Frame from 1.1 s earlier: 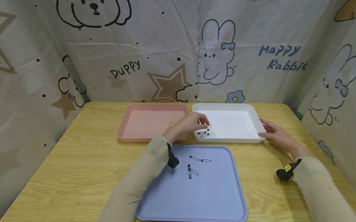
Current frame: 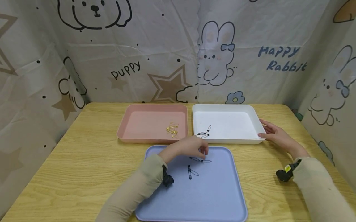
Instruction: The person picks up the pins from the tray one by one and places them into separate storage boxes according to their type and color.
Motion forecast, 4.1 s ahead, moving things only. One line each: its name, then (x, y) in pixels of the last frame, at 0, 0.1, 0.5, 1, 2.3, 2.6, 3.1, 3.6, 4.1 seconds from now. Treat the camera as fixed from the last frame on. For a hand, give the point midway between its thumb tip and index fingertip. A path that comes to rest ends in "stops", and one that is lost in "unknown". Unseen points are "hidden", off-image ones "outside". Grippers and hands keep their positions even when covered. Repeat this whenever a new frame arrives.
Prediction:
black safety pin: (206, 161) (206, 161) (207, 161) (208, 160) (212, 131) (212, 129) (210, 131) (209, 134) (209, 134)
left hand: (205, 156) (205, 157) (206, 160) (206, 159) (211, 131) (210, 127) (208, 125) (204, 124) (197, 139)

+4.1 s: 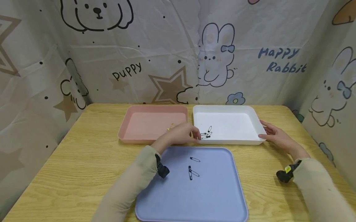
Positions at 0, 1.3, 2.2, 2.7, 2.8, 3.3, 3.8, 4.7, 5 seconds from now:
black safety pin: (195, 159) (196, 162) (203, 156) (208, 141) (209, 138) (208, 131) (206, 131) stops
left hand: (198, 140) (195, 160) (201, 155) (207, 142) (207, 139) (207, 130) (207, 126) (202, 136) (199, 144)

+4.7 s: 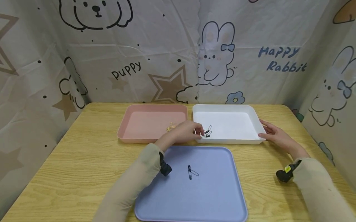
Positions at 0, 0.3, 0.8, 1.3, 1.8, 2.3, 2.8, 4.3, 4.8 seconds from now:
black safety pin: (194, 173) (194, 173) (194, 173) (195, 173) (196, 171) (201, 161) (206, 144) (209, 128) (208, 129)
left hand: (201, 136) (198, 143) (195, 159) (193, 169) (193, 168) (198, 159) (206, 144) (209, 124) (206, 132)

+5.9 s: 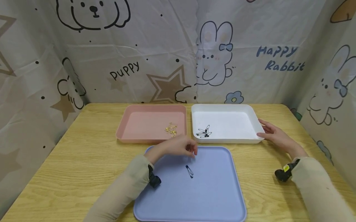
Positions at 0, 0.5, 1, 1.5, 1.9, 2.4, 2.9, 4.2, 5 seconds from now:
black safety pin: (190, 173) (190, 173) (190, 174) (194, 171) (197, 164) (199, 162) (207, 146) (213, 124) (211, 126)
black safety pin: (189, 170) (189, 170) (189, 172) (193, 170) (196, 164) (197, 162) (194, 161) stops
left hand: (194, 155) (188, 168) (188, 170) (190, 166) (193, 161) (197, 158) (204, 143) (209, 122) (209, 121)

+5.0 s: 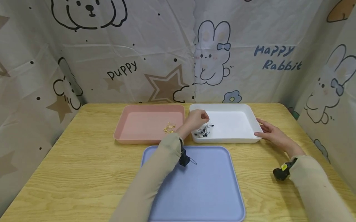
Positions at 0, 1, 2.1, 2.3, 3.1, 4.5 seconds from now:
black safety pin: (192, 161) (192, 161) (192, 161) (193, 161) (199, 159) (208, 126)
left hand: (207, 120) (201, 138) (192, 163) (192, 163) (199, 155) (211, 125)

